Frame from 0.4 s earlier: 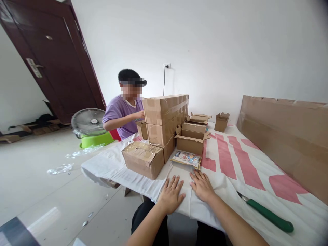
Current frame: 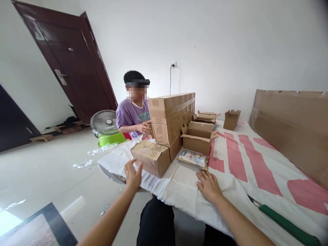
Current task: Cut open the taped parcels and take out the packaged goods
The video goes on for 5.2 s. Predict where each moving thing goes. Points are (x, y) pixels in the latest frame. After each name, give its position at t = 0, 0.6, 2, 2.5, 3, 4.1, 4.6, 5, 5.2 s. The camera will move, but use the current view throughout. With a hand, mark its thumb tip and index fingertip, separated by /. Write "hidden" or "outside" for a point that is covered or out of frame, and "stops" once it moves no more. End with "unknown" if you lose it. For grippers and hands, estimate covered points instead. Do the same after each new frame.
taped cardboard parcel with worn flaps: (151, 158) (159, 165) (213, 191) (213, 194) (212, 188) (213, 193) stops
green utility knife: (283, 221) (283, 221) (268, 182) (211, 162) (257, 176) (245, 180) (281, 198) (282, 226) (288, 236)
left hand: (141, 162)/(138, 158) (142, 158)/(141, 153) (190, 199)/(187, 167) (191, 198)/(188, 167) (190, 196)/(188, 167) (191, 197)/(190, 169) stops
right hand: (198, 182)/(197, 174) (199, 180)/(198, 173) (273, 180)/(266, 174) (195, 164)/(199, 162) (233, 180)/(237, 179) (221, 172)/(223, 172) (266, 189)/(264, 189) (266, 203)/(258, 201) (246, 173)/(238, 173)

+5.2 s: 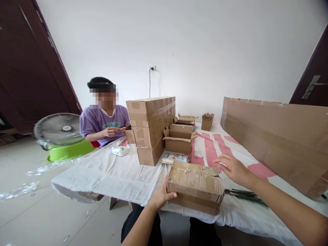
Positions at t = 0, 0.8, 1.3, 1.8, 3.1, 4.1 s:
left hand: (176, 195)/(174, 170) (175, 195)/(174, 170) (176, 195)/(174, 170) (176, 196)/(175, 170) (176, 194)/(176, 172) (177, 189)/(176, 180)
right hand: (219, 163)/(214, 164) (194, 173)/(192, 177) (201, 168)/(198, 171) (199, 170)/(197, 174) (200, 172)/(198, 178) unknown

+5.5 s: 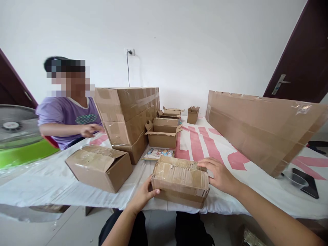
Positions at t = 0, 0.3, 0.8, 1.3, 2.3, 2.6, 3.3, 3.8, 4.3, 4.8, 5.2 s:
left hand: (159, 189)/(161, 175) (159, 189)/(161, 174) (159, 189)/(161, 173) (159, 190)/(162, 174) (159, 189)/(161, 173) (159, 190)/(161, 174) (163, 190)/(163, 174) (163, 191)/(163, 175) (152, 183)/(160, 177) (175, 180)/(173, 184) (165, 178)/(161, 172)
right hand: (204, 173)/(197, 167) (203, 162)/(198, 163) (201, 160)/(197, 160) (199, 158)/(195, 158) (205, 163)/(205, 163) (203, 169)/(206, 169) (195, 200)/(196, 191) (194, 203)/(189, 185) (206, 191)/(211, 186) (208, 193)/(209, 189) (210, 192)/(209, 187)

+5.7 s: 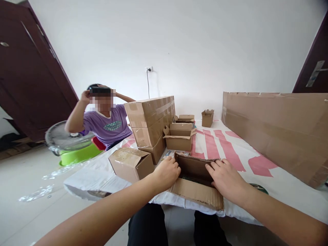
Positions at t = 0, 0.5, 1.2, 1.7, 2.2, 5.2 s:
taped cardboard parcel with worn flaps: (197, 182) (197, 177) (197, 179) (196, 180) (196, 179) (176, 155)
green toothpaste tube: hidden (187, 178) (187, 178) hidden hidden (199, 167)
left hand: (177, 172)/(175, 173) (183, 181)/(182, 160) (181, 189)/(175, 172) (182, 190)/(175, 173) (182, 192)/(174, 174) (179, 169)/(185, 163)
right hand: (213, 177)/(207, 167) (213, 181)/(212, 162) (208, 184)/(205, 183) unknown

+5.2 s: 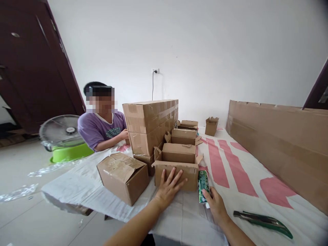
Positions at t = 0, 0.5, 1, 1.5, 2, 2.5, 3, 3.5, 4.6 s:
taped cardboard parcel with worn flaps: (176, 168) (175, 165) (176, 156) (177, 148) (178, 145) stops
green toothpaste tube: (203, 187) (203, 188) (201, 190) (200, 191) (199, 190) (195, 194) (177, 162) (172, 161) (174, 156)
left hand: (179, 187)/(187, 180) (176, 185)/(183, 178) (177, 171)/(184, 166) (180, 163)/(185, 157) (184, 165)/(183, 158) (201, 209)/(205, 186) (174, 165)/(176, 158) (176, 167)/(176, 159) (178, 195)/(176, 182)
right hand: (203, 189)/(204, 195) (202, 189)/(202, 193) (200, 191)/(200, 191) (199, 193)/(200, 190) (199, 192)/(199, 190) (203, 190)/(202, 187) (202, 195)/(200, 192) (200, 200)/(198, 195) (200, 198)/(199, 201)

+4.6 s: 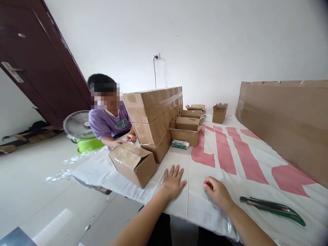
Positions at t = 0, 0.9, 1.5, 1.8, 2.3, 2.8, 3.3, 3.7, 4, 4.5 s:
green utility knife: (273, 208) (273, 208) (273, 208) (273, 208) (273, 208) (269, 202) (191, 161) (198, 161) (216, 162) (248, 179)
taped brown cardboard parcel: (133, 163) (134, 164) (194, 176) (196, 176) (193, 175) (191, 185) (190, 188) (190, 187) (186, 186) (189, 185)
left hand: (184, 181)/(182, 169) (111, 160)/(120, 159) (166, 164)/(169, 170) unknown
right hand: (206, 184)/(204, 187) (206, 187)/(204, 189) (220, 175)/(216, 178) (220, 176)/(218, 179) (212, 178)/(209, 178) (261, 193)/(259, 187) (187, 163)/(179, 160) (192, 164)/(183, 166) (209, 167)/(199, 172) (243, 181)/(235, 175)

